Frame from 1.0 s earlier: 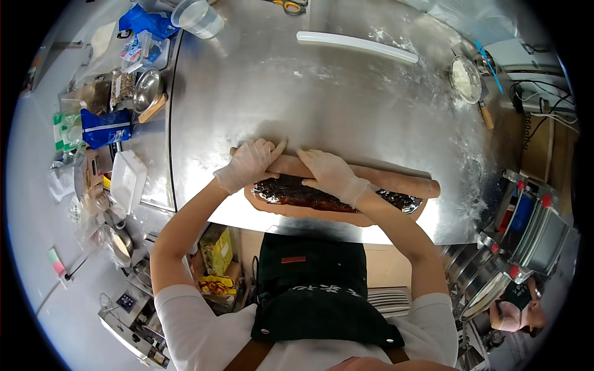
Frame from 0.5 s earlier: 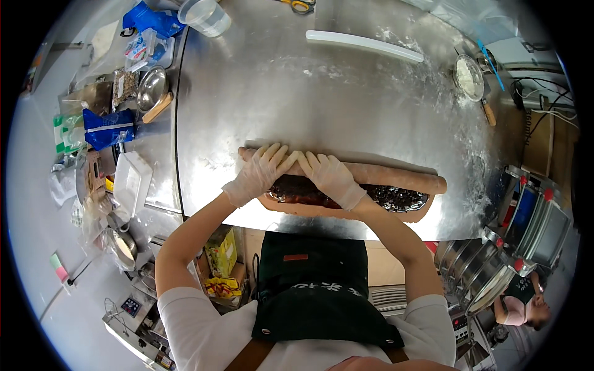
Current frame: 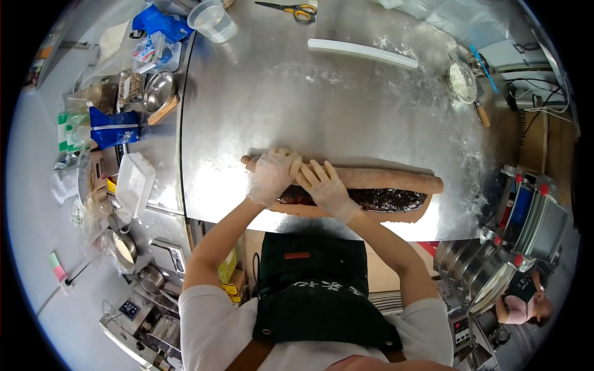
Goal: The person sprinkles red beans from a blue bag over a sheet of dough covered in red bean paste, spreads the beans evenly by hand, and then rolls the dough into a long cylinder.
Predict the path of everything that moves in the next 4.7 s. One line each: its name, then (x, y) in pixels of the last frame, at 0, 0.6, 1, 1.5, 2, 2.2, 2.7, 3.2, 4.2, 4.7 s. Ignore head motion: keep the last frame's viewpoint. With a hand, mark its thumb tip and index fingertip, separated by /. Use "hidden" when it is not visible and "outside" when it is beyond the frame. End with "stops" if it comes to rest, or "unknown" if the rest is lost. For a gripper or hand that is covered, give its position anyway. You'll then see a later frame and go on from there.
left hand: (294, 161)/(294, 152) (318, 175)/(306, 146) (350, 195)/(361, 164) (374, 172)/(367, 167) (403, 178)/(396, 174) (416, 181)/(410, 173) (336, 162)/(331, 169) (322, 160)/(316, 164) (269, 154)/(267, 156) (388, 171)/(381, 172)
right hand: (307, 185)/(299, 171) (321, 188)/(330, 155) (358, 190)/(361, 170) (390, 167)/(397, 157) (415, 169)/(414, 165) (423, 168)/(421, 170) (359, 167)/(364, 165) (322, 162)/(330, 166) (276, 162)/(280, 159) (397, 168)/(398, 173)

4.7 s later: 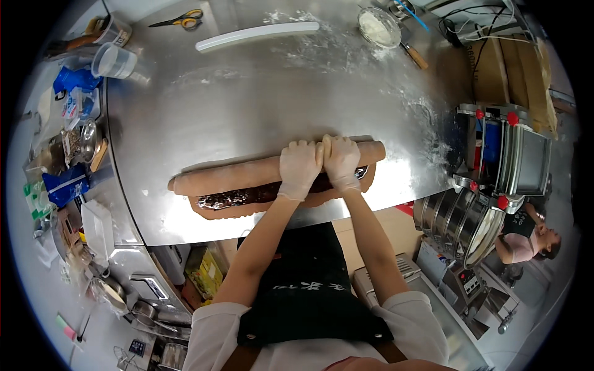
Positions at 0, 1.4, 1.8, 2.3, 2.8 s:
left hand: (315, 146)/(309, 150) (340, 179)/(354, 156) (340, 186)/(349, 156) (319, 191)/(320, 155) (250, 197)/(252, 158)
right hand: (325, 141)/(328, 145) (359, 168)/(352, 153) (360, 176)/(355, 163) (318, 191)/(314, 159) (275, 195)/(268, 165)

